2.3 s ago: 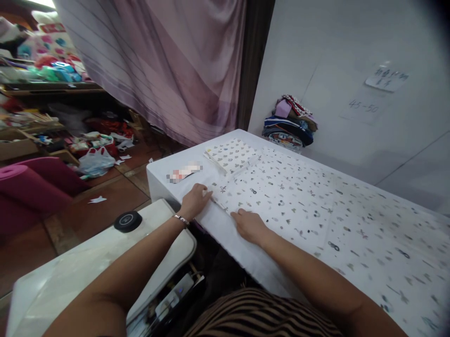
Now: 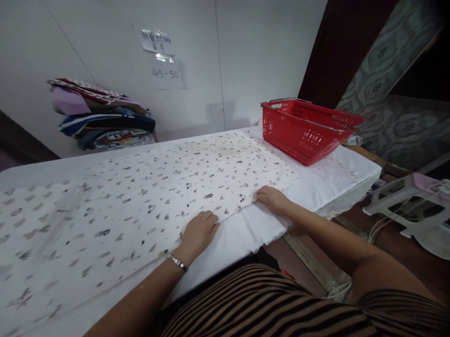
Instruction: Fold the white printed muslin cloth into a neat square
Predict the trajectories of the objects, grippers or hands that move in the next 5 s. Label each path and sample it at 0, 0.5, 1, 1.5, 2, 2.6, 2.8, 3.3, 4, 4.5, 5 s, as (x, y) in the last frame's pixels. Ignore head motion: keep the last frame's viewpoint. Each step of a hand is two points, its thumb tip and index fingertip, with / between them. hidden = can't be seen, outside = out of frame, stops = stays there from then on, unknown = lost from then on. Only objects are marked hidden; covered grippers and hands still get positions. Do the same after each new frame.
white printed muslin cloth: (162, 192) (161, 192) (163, 190) (163, 191) (164, 190) (165, 191) (165, 191) (166, 193) (166, 192) (173, 193) (186, 190)
left hand: (217, 225)/(217, 225) (209, 221)/(215, 222) (220, 219)/(221, 221) (224, 221)/(226, 223) (223, 222)/(227, 222) (225, 223)/(229, 222) (227, 223)/(231, 221) (227, 223)/(231, 221) (223, 226)/(226, 223) (215, 230)/(216, 234) (215, 230)/(216, 234)

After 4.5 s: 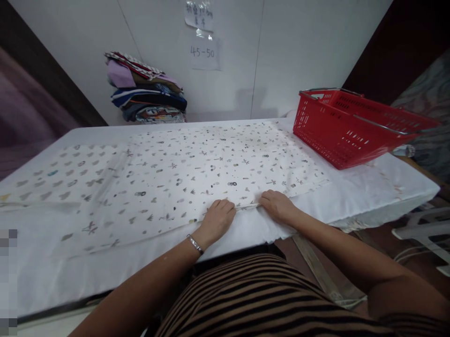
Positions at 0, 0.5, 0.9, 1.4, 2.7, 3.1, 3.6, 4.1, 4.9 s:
white printed muslin cloth: (199, 170) (210, 170) (211, 170) (211, 169) (210, 171) (194, 168) (200, 160) (203, 157) (203, 155)
left hand: (234, 212)/(233, 216) (233, 213)/(233, 216) (228, 214)/(230, 214) (199, 220)/(199, 220) (181, 228)/(184, 226) (167, 227)/(180, 221) (223, 209)/(229, 210) (226, 207)/(234, 207) (226, 206)/(235, 208)
right hand: (262, 204)/(261, 206) (247, 210)/(247, 211) (240, 210)/(240, 212) (241, 211)/(237, 212) (236, 213)/(236, 215) (234, 214)/(230, 213) (242, 210)/(236, 207) (331, 178)/(326, 178) (322, 171)/(325, 175)

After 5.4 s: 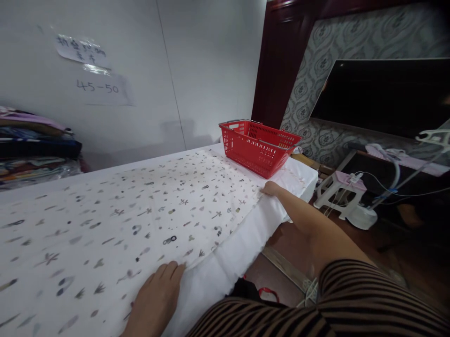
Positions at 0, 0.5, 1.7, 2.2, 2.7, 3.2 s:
white printed muslin cloth: (117, 223) (124, 220) (127, 221) stops
left hand: (170, 280)/(183, 271) (176, 280)/(186, 275) (216, 240)/(216, 243) (216, 246)/(219, 246) (217, 244)/(219, 245) (220, 245)/(226, 243)

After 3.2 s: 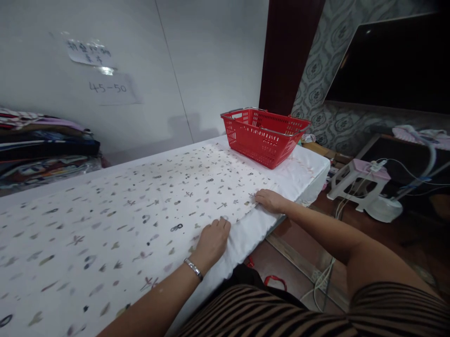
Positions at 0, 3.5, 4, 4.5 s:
white printed muslin cloth: (134, 210) (119, 230) (121, 231) (117, 228)
left hand: (221, 234)/(226, 232) outside outside outside

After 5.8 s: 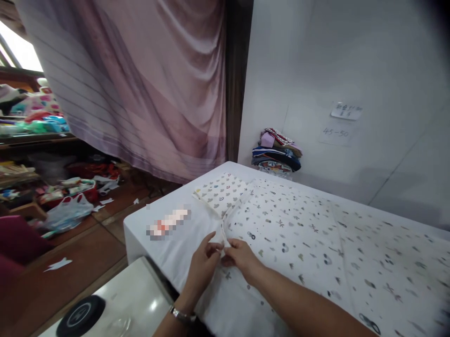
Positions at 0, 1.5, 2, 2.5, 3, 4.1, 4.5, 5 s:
white printed muslin cloth: (336, 245) (352, 256) (419, 291) outside outside outside outside outside
right hand: (220, 250)/(219, 250) (264, 248)/(261, 248) (391, 285)/(379, 278) outside outside unknown

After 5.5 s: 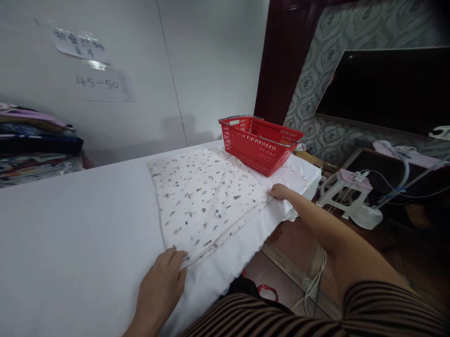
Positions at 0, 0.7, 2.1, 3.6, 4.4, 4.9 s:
white printed muslin cloth: (207, 192) (209, 190) (208, 188) (212, 196) (152, 220) (130, 153)
left hand: (178, 266)/(185, 258) (201, 244)/(209, 241) (232, 225)/(238, 223) (170, 273)/(192, 254) unknown
right hand: (269, 196)/(271, 196) (268, 193)/(270, 192) (269, 191)/(272, 191) (271, 184)/(267, 180) (272, 130)/(267, 121) (185, 50)/(184, 48)

